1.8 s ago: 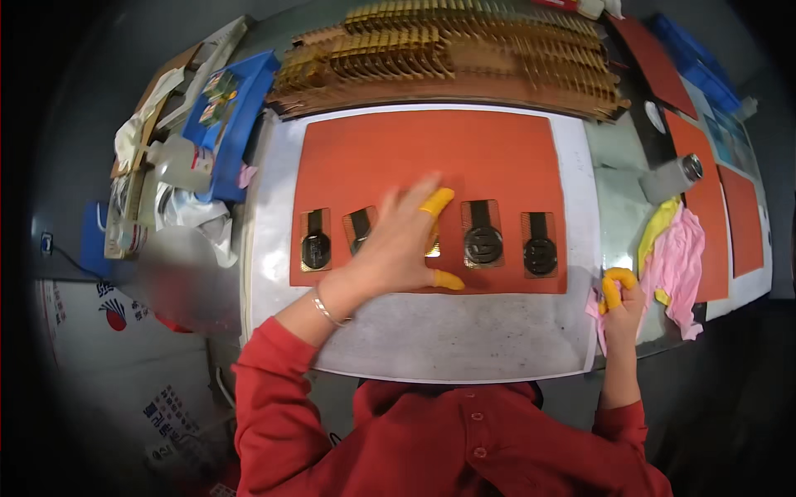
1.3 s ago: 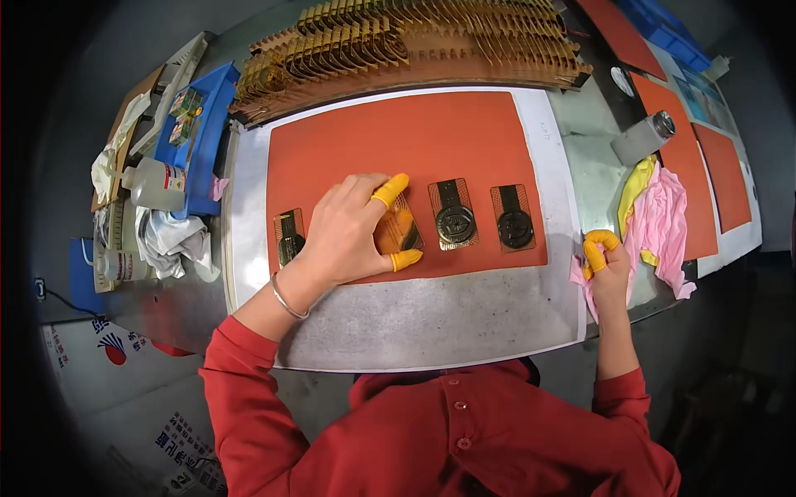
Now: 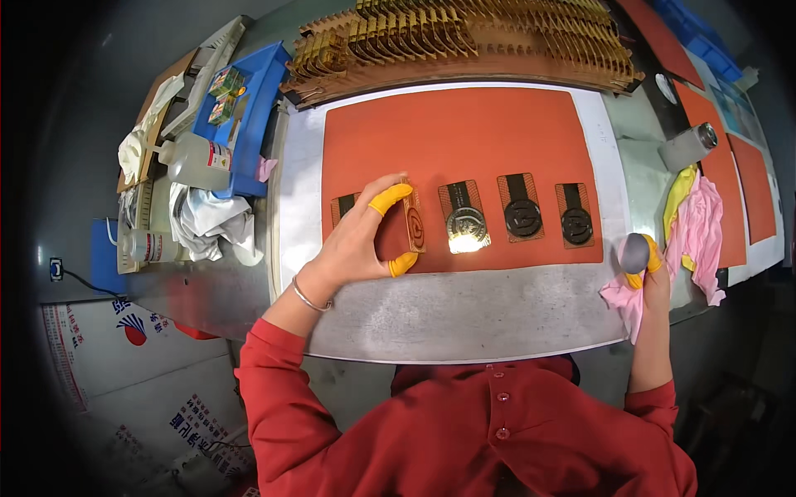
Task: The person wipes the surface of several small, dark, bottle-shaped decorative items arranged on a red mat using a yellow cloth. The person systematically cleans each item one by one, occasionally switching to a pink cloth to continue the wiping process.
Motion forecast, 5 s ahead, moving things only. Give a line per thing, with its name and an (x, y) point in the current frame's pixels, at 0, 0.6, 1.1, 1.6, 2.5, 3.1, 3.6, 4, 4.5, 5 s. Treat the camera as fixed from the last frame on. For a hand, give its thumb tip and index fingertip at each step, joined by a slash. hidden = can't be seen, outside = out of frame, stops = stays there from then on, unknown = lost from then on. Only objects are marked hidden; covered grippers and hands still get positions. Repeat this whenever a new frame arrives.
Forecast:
pink wiping cloth with a grey pad end: (628, 286) (621, 279) (546, 289) (513, 339) (516, 298) (536, 333) (408, 281) (280, 237) (248, 119) (218, 117)
dark and gold decorative plate: (343, 207) (355, 241) (340, 230) stops
left hand: (410, 256)/(409, 191) (354, 261)/(363, 212) (351, 263)/(340, 208) (498, 318)/(498, 269) (512, 311)/(500, 262) (518, 305)/(541, 331) (412, 297)/(403, 253) (263, 259)/(290, 226) (210, 176)/(177, 178) (229, 151)/(201, 156)
right hand: (651, 243)/(636, 240) (639, 239)/(623, 234) (548, 232)/(531, 239) (503, 281)/(487, 287) (507, 289)/(506, 283) (531, 337)/(529, 321) (405, 283)/(405, 271) (270, 248)/(270, 236) (216, 82)/(212, 96) (193, 86)/(190, 97)

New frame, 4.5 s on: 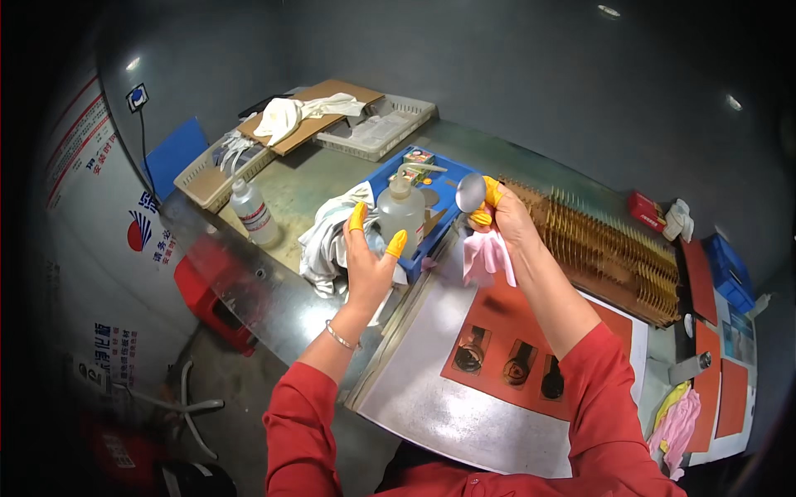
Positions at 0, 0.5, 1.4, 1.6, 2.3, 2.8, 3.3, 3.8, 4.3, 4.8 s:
pink wiping cloth with a grey pad end: (480, 234) (457, 209) (537, 259) (586, 319) (543, 345) (543, 349) (539, 351) (538, 354) (549, 353) (561, 344)
left hand: (400, 235)/(365, 205) (415, 227)/(381, 205) (406, 294)/(389, 263) (427, 382)/(429, 353) (447, 403)/(445, 366) stops
right hand: (475, 184)/(468, 192) (456, 166)/(449, 172) (515, 221)/(514, 231) (506, 306)/(509, 303) (468, 340)/(474, 335) (464, 337)/(466, 330) (463, 349)/(463, 342) (464, 359)/(466, 353) (468, 358)/(471, 352) (478, 343)/(477, 338)

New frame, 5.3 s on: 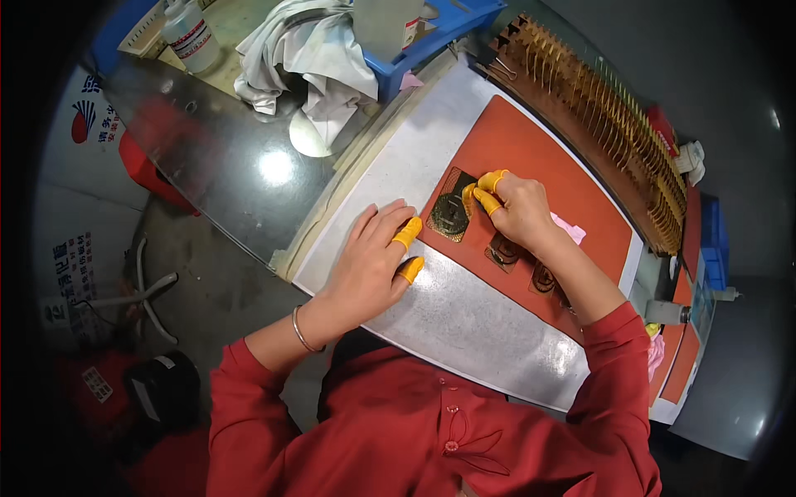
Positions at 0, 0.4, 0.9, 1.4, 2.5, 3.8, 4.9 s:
pink wiping cloth with a grey pad end: (567, 229) (560, 256) (553, 242) (548, 251) (562, 229) (554, 222) (526, 244)
right hand: (472, 209)/(477, 204) (460, 231)/(461, 225) (455, 212)/(456, 205) (455, 229)/(458, 226) (476, 187)/(478, 185) (464, 190)/(466, 183) (491, 286)/(490, 277)

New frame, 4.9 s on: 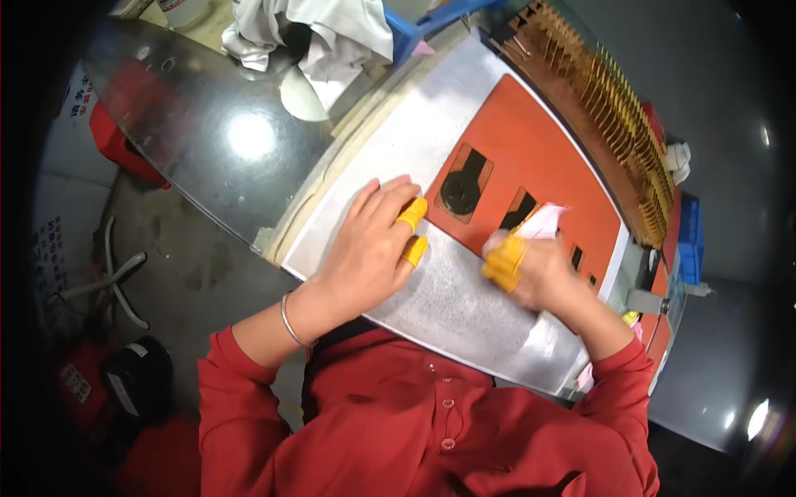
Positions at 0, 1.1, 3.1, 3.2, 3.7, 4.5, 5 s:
pink wiping cloth with a grey pad end: (532, 229) (546, 206) (611, 345) (635, 348) (625, 327) (601, 282) (581, 267)
left hand: (408, 243)/(419, 211) (398, 238)/(416, 207) (391, 229)/(404, 198) (388, 224)/(393, 197) (372, 214)/(385, 188) (392, 234)/(407, 206) (393, 233)/(407, 208)
right hand: (494, 270)/(494, 261) (448, 189)/(450, 181) (625, 300)/(622, 304) (653, 308)/(650, 312) (664, 306)/(665, 308) (543, 229)/(547, 224) (512, 205)/(517, 200)

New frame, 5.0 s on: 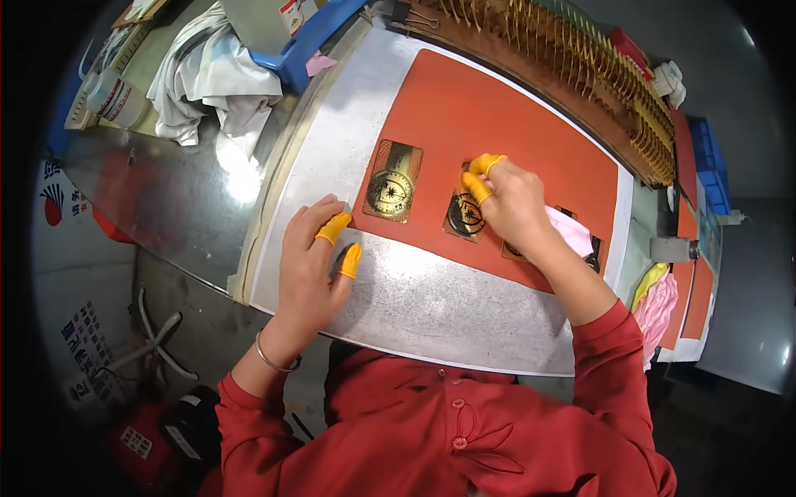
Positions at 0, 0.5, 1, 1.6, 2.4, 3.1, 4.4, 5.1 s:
right hand: (469, 183)/(474, 176) (470, 189)/(466, 182) (463, 196)/(463, 191) (457, 215)/(458, 209) (466, 217)/(466, 211) (474, 229)/(472, 225) (481, 214)/(478, 206) (487, 218)/(489, 215)

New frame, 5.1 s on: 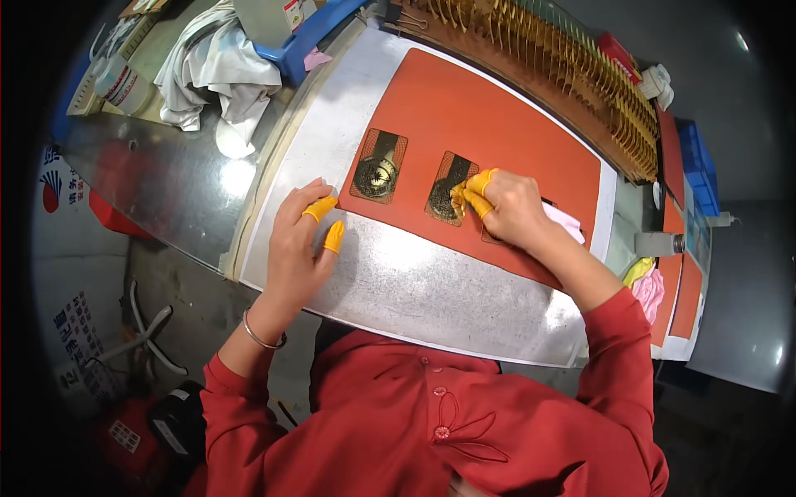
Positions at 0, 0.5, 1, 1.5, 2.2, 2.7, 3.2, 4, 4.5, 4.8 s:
pink wiping cloth with a grey pad end: (562, 221) (550, 219) (556, 230) (565, 253) (703, 244) (656, 245) (551, 248) (554, 217) stops
left hand: (327, 228)/(332, 204) (328, 229)/(331, 203) (329, 231)/(334, 203) (324, 234)/(326, 207) (304, 223)/(308, 203) (323, 232)/(323, 212) (327, 234)/(328, 212) stops
right hand: (469, 207)/(471, 205) (452, 204)/(454, 197) (464, 216)/(472, 215) (562, 236)/(566, 229) (679, 242)/(682, 243) (686, 236)/(690, 236) (459, 222)/(466, 212) (469, 167)/(471, 162) (467, 161)/(471, 157) (464, 168)/(467, 164)

